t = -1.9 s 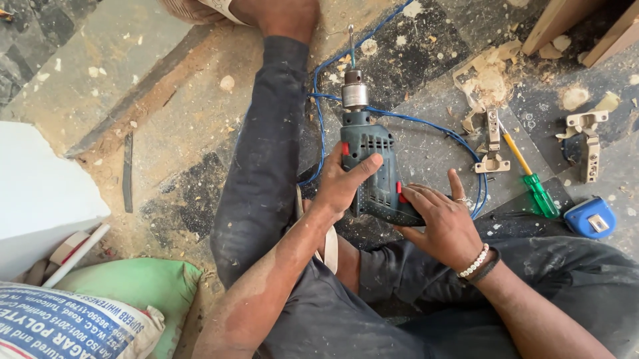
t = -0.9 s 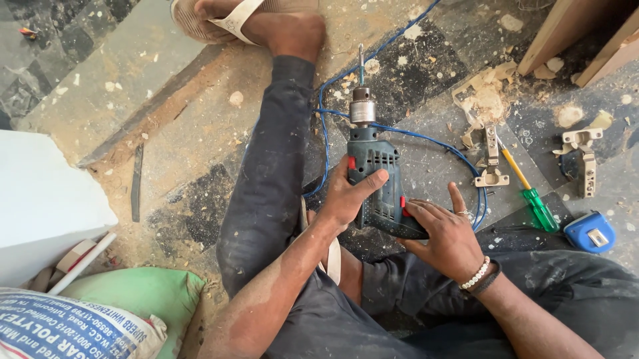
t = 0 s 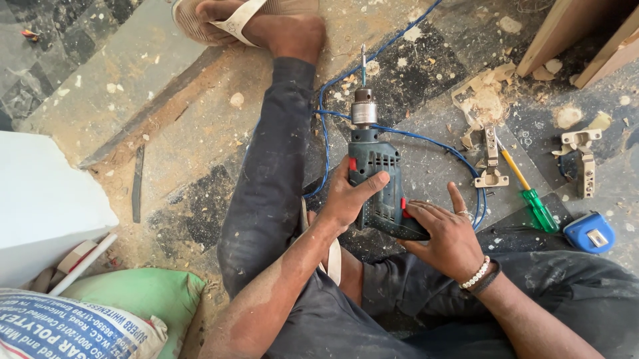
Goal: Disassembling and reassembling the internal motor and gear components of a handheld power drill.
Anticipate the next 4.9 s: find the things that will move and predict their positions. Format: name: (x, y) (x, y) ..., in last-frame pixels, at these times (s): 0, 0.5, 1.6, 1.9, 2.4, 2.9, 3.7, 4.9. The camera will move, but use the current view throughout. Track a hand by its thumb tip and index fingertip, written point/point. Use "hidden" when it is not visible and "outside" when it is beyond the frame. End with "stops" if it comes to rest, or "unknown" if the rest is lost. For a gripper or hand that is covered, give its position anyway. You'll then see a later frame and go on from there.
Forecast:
left hand: (385, 177)/(377, 162) (386, 178)/(378, 163) (387, 178)/(379, 163) (386, 178)/(379, 162) (387, 179)/(378, 163) (397, 182)/(387, 169) (390, 177)/(382, 165) (390, 179)/(381, 165)

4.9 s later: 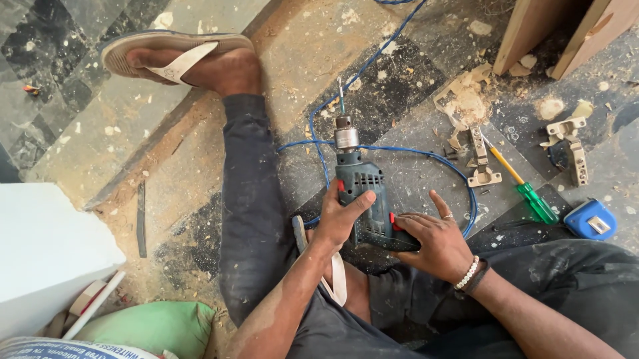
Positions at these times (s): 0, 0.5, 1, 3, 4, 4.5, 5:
dark teal corded power drill: (362, 192) (363, 192) (363, 193) (364, 201) (376, 201) (376, 207) (371, 202)
left hand: (372, 195)/(363, 180) (371, 196)/(363, 180) (373, 196)/(364, 181) (376, 208)/(365, 182) (386, 218)/(376, 185) (385, 219)/(378, 187) (382, 212)/(372, 182)

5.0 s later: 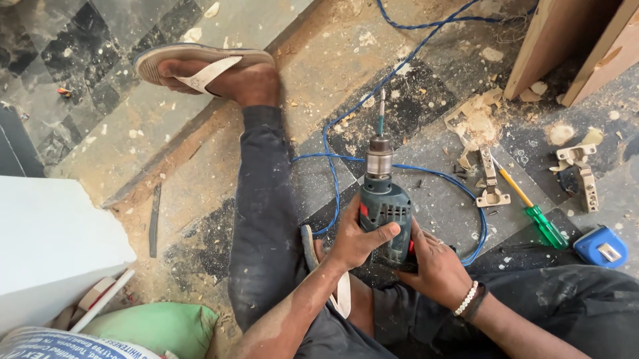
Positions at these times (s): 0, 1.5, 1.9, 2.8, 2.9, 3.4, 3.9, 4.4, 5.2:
dark teal corded power drill: (385, 217) (393, 222) (383, 212) (387, 222) (387, 223) (389, 206) (387, 203) (396, 206) (401, 202)
left hand: (397, 228)/(388, 197) (404, 235)/(396, 202) (392, 220)/(383, 193) (397, 234)/(390, 200) (397, 236)/(391, 201) (394, 213)/(391, 188) (388, 210)/(390, 186) (396, 222)/(400, 190) (402, 223)/(403, 190)
right hand: (396, 274)/(413, 211) (394, 272)/(402, 231) (390, 275)/(411, 210) (413, 255)/(412, 216) (413, 255)/(411, 217) (408, 244)/(410, 215) (405, 232)/(408, 206) (482, 124)/(473, 116) (465, 120)/(453, 127)

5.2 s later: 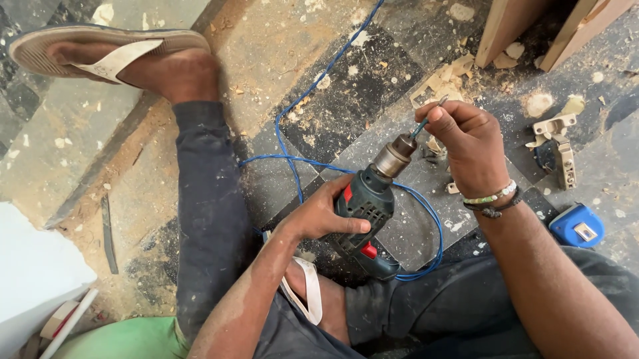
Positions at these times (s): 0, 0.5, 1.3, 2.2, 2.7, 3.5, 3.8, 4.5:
dark teal corded power drill: (365, 207) (361, 195) (343, 176) (343, 179) (356, 185) (356, 179) (345, 191) (353, 176)
left hand: (367, 231)/(370, 187) (366, 211)/(366, 173) (348, 181)/(344, 165) (345, 182)/(341, 164) (349, 188)/(351, 161) (354, 173)/(347, 165) (351, 182)/(344, 173) (356, 201)/(344, 153)
right hand: (432, 111)/(420, 117) (403, 146)/(396, 141) (368, 264)/(380, 210) (368, 253)/(377, 217) (394, 250)/(398, 215) (393, 191)/(392, 163) (389, 164)/(371, 135) (389, 164)/(381, 135)

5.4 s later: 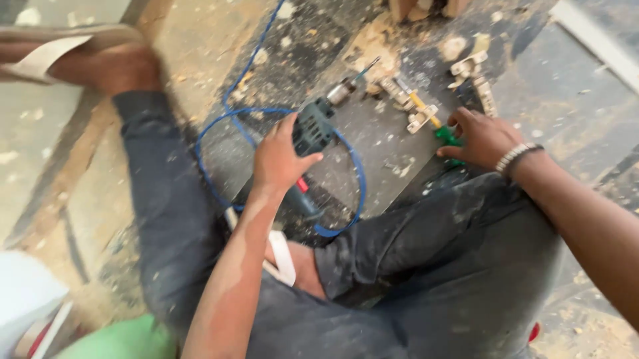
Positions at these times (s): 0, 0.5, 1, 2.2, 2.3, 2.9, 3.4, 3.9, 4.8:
dark teal corded power drill: (310, 135) (303, 132) (308, 140) (303, 138) (303, 138) (299, 139) (297, 134) stops
yellow screwdriver with green handle: (435, 123) (448, 160) (362, 175) (369, 145) (370, 146) (377, 145) (369, 135) (376, 126) (372, 136)
left hand: (319, 156)/(290, 114) (315, 156)/(279, 114) (317, 162)/(288, 120) (314, 159)/(283, 116) (314, 157)/(285, 116) (313, 155)/(281, 120) (312, 150)/(279, 117) (304, 153)/(277, 113) (305, 156)/(277, 114)
right hand: (445, 148)/(456, 126) (474, 165)/(457, 154) (389, 186)/(372, 179) (386, 162)/(379, 156) (384, 163)/(378, 157) (389, 161)/(382, 158) (386, 163)/(374, 147) (383, 145)/(380, 138) (379, 154)/(369, 150)

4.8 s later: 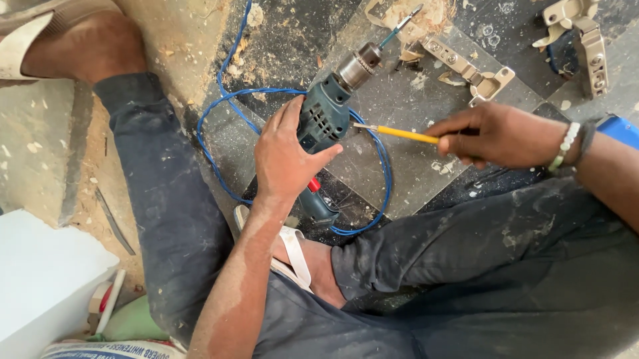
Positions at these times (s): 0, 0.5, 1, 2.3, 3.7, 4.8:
dark teal corded power drill: (321, 122) (324, 126) (329, 121) (335, 124) (341, 118) (332, 114)
yellow screwdriver with green handle: (433, 140) (429, 134) (401, 182) (411, 183) (475, 145) (475, 145)
left hand: (338, 151)/(300, 96) (338, 151)/(300, 98) (343, 149)/(305, 95) (350, 150)/(311, 97) (174, 136)/(196, 119) (182, 134)/(209, 120)
right hand: (442, 148)/(428, 136) (438, 153)/(428, 129) (411, 190)/(401, 178) (417, 190)/(411, 176) (323, 218)/(346, 165) (335, 198)/(340, 160)

